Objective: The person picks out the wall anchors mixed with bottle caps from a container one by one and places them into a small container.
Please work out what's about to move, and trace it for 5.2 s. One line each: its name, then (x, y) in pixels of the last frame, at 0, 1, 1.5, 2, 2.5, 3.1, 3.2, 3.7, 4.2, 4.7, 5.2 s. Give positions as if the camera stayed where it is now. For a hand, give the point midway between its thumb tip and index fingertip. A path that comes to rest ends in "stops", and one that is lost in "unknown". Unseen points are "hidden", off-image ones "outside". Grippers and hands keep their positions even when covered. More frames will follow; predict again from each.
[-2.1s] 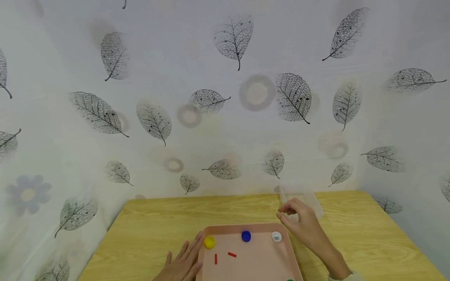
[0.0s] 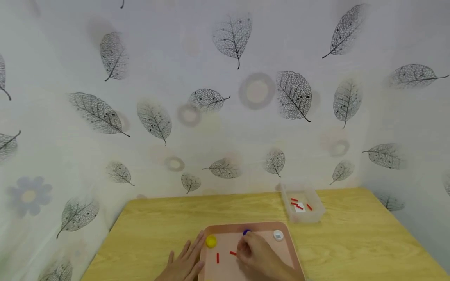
red wall anchor: (233, 253) (233, 256) (233, 249) (238, 240) (246, 226) (258, 216) (261, 214) (275, 203) (290, 197) (298, 195) (302, 198)
right hand: (241, 253) (237, 258) (236, 253) (243, 244) (250, 231) (263, 222) (266, 220) (280, 209) (295, 203) (304, 200) (307, 202)

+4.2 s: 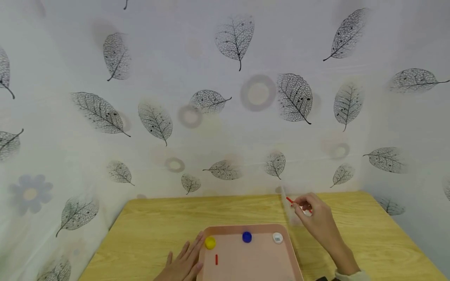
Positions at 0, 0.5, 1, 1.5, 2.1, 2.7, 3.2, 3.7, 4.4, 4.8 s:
red wall anchor: (290, 200) (298, 198) (302, 200) (301, 204) (299, 207) hidden hidden hidden hidden hidden
right hand: (295, 206) (304, 203) (307, 205) (305, 209) (305, 209) (305, 208) (301, 203) (288, 205) (263, 220) (247, 233)

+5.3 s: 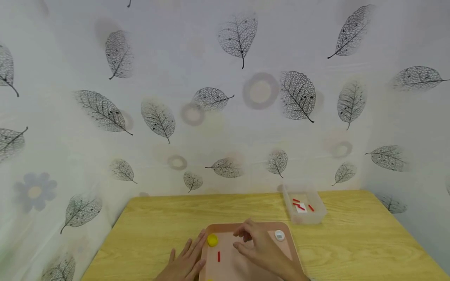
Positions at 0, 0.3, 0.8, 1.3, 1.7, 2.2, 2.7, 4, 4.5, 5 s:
red wall anchor: (219, 256) (219, 256) (219, 256) (219, 256) (219, 256) (219, 254) (223, 246) (273, 211) (290, 200) (303, 196)
right hand: (233, 241) (227, 246) (220, 251) (219, 257) (218, 259) (219, 257) (223, 249) (273, 215) (292, 204) (304, 200)

